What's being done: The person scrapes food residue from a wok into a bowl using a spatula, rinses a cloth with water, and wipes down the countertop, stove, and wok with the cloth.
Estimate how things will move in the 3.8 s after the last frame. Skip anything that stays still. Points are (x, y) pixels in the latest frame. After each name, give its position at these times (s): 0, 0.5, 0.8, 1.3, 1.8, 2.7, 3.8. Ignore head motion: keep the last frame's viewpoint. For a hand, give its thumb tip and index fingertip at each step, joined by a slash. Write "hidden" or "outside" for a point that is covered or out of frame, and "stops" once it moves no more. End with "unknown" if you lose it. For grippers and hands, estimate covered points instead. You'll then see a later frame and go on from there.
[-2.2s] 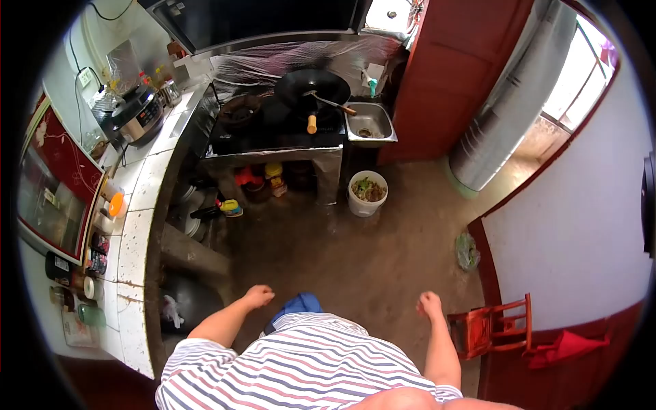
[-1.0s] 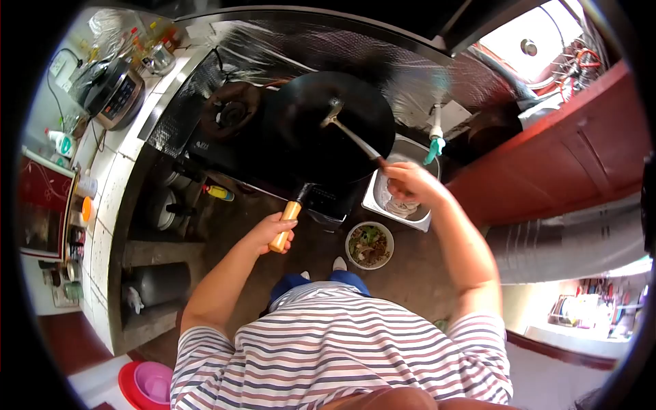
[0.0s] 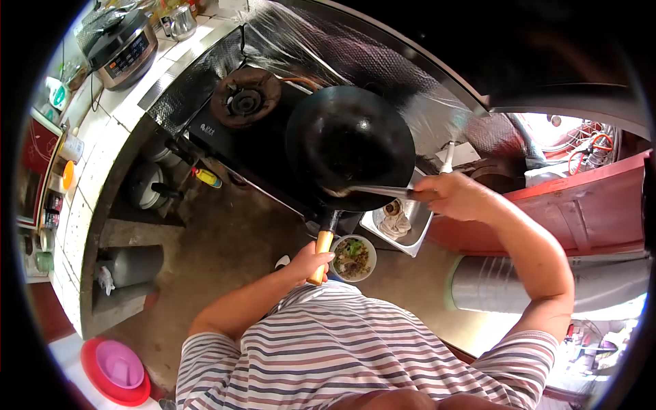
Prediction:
black wok with wooden handle: (350, 148) (339, 147) (338, 148) (336, 148) (340, 149) (338, 147) hidden
metal spatula with wooden handle: (377, 190) (339, 188) (349, 132) (347, 137) (358, 142) (350, 153) (375, 134)
right hand: (430, 204)/(415, 189) (416, 211)/(409, 203) (379, 154)/(383, 152) (385, 164)/(385, 156) (403, 163)/(395, 155) (398, 170)/(391, 161) (411, 161)/(411, 161)

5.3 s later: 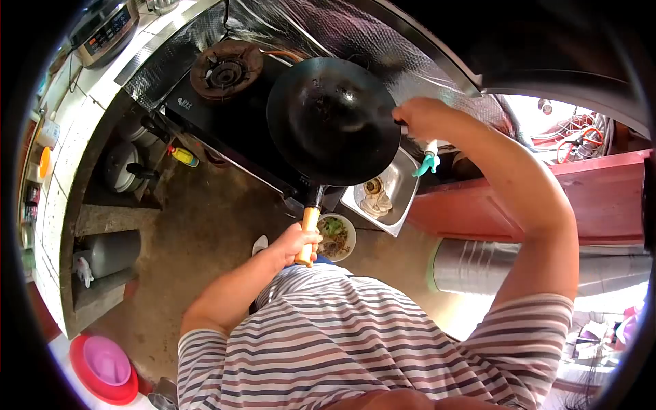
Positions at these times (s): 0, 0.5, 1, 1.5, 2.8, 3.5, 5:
metal spatula with wooden handle: (373, 123) (373, 110) (365, 135) (402, 165) (417, 171) (357, 284) (337, 275)
left hand: (321, 238)/(317, 233) (321, 237)/(317, 234) (322, 237)/(318, 236) (320, 238)/(319, 233) (324, 240)/(321, 236) (284, 297)/(283, 301) (339, 290)/(336, 292)
right hand: (417, 131)/(408, 129) (412, 125)/(404, 123) (405, 146)/(396, 139) (452, 181)/(434, 171) (428, 241)/(441, 219) (356, 321)/(363, 312) (337, 300)/(339, 294)

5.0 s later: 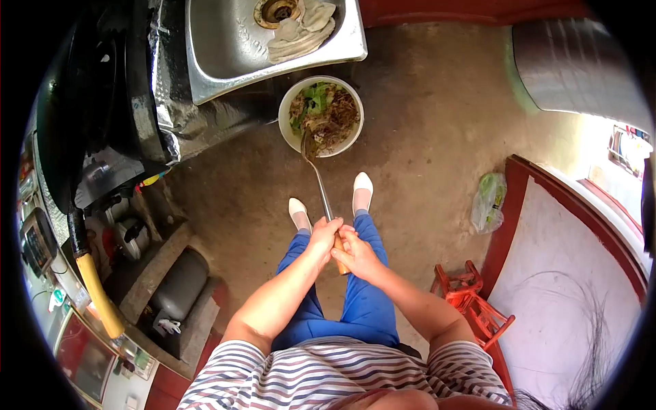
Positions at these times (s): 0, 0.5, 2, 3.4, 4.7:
metal spatula with wooden handle: (323, 195) (309, 198) (304, 205) (311, 192) (302, 192)
small crumpled white tissue: hidden hidden (322, 132) (320, 150) (329, 131)
left hand: (341, 219)/(341, 222) (319, 230)/(320, 230) (312, 247)/(310, 246) (317, 229)/(317, 228) (301, 230)/(305, 228)
right hand: (336, 246)/(341, 228) (337, 139)/(334, 130) (323, 108)/(320, 99) (322, 151)/(321, 146) (333, 131)/(332, 126)

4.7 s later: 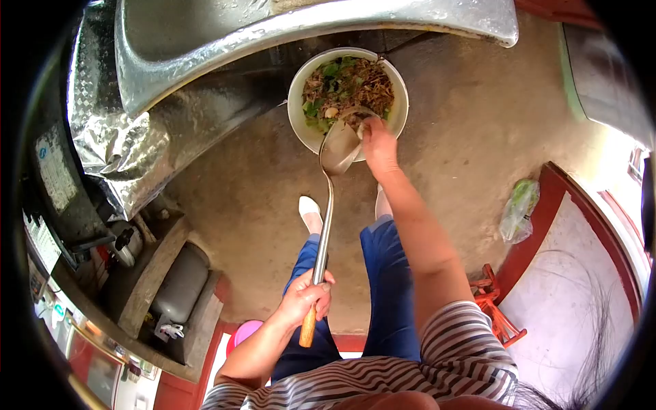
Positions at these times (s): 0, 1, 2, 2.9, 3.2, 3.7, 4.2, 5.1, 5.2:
metal spatula with wooden handle: (326, 228) (306, 220) (303, 228) (297, 247) (322, 276) (269, 369) hidden hidden hidden
beige dishcloth: (308, 4) (308, 4) (308, 4) (308, 4) (308, 4) outside outside hidden hidden
small crumpled white tissue: (362, 129) (379, 152) (351, 142) (356, 130) (356, 130) hidden hidden hidden hidden
left hand: (327, 284)/(331, 280) (301, 278)/(292, 270) (282, 272)/(277, 259) (281, 296)/(272, 287) (305, 342)/(293, 331) outside unknown
right hand: (367, 129)/(366, 122) (383, 152)/(381, 142) (354, 139)/(350, 134) (376, 144)/(373, 135) (451, 181)/(452, 175) outside unknown

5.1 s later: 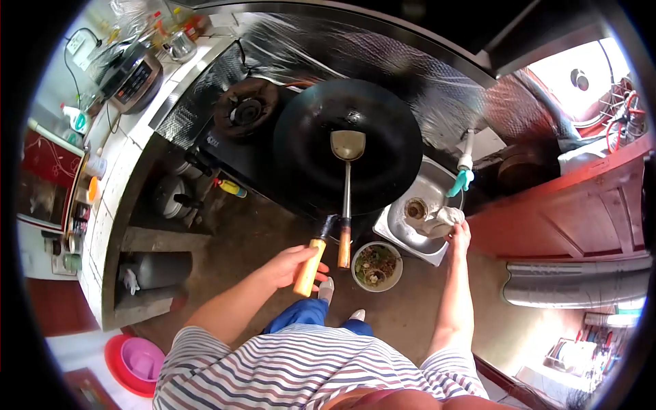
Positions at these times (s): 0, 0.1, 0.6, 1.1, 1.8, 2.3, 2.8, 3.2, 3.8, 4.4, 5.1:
black wok with wooden handle: (347, 147) (348, 147) (349, 147) (355, 172) (420, 287) (425, 235) (423, 213) stops
metal spatula with wooden handle: (346, 193) (346, 193) (346, 193) (346, 193) (417, 309) (422, 254) (416, 234) (417, 244) (417, 244) (416, 246) (427, 234)
beige dishcloth: (442, 221) (445, 222) (446, 224) (449, 215) (468, 194) (473, 194) (450, 219) (446, 220) (435, 224) (417, 212) (420, 231)
left hand: (315, 249)/(321, 252) (317, 253)/(323, 253) (325, 262)/(318, 255) (329, 298)/(324, 289) (411, 409)/(402, 404) (413, 330)/(407, 326) (391, 296)/(384, 291) (458, 210)/(470, 193) (473, 194)/(472, 189) (418, 279)/(413, 263) (449, 244)/(445, 245)
right hand: (454, 223)/(455, 213) (455, 224)/(456, 214) (460, 229)/(461, 219) (469, 222)/(469, 212) (489, 209)/(488, 198) (495, 206)/(492, 192) (472, 218)/(471, 208) (470, 210)/(465, 206) (461, 212)/(455, 210) (438, 195)/(436, 195) (446, 235)/(442, 228)

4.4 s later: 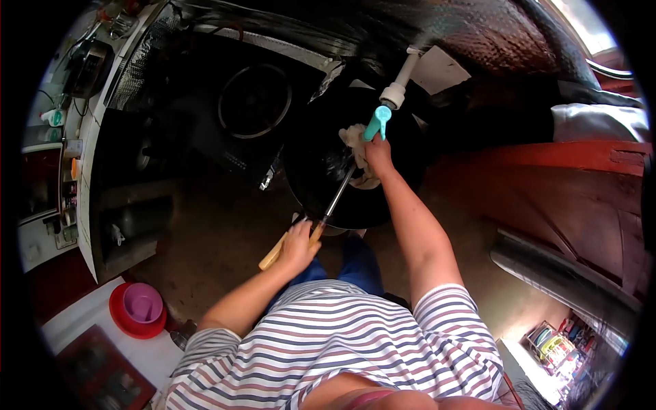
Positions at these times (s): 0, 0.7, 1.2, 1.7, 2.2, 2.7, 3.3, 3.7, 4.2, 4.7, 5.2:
metal spatula with wooden handle: (337, 197) (346, 185) (341, 198) (316, 209) (312, 211) (323, 202) (327, 207) (311, 203) (315, 196) (328, 175) (333, 176)
beige dishcloth: (358, 154) (346, 174) (348, 147) (356, 154) (348, 143) (359, 159) (368, 157) (365, 160) (364, 154) (363, 174) (358, 177)
left hand: (317, 242)/(311, 222) (350, 207)/(347, 208) (339, 236)/(334, 230) (308, 249)/(304, 245) (303, 255)/(300, 252) (314, 245)/(312, 241) (317, 252)/(314, 249) (302, 244)/(300, 241) (300, 233)/(296, 231) (307, 199)/(305, 188) (309, 202)/(306, 194)
right hand: (362, 137)/(365, 136) (349, 194)/(349, 183) (358, 139)/(367, 140) (358, 151)/(363, 143) (353, 157)/(357, 151) (348, 168)/(351, 157) (350, 159)/(356, 151) (373, 142)/(374, 138) (358, 168)/(354, 161) (367, 170)/(359, 161) (363, 151)/(367, 145)

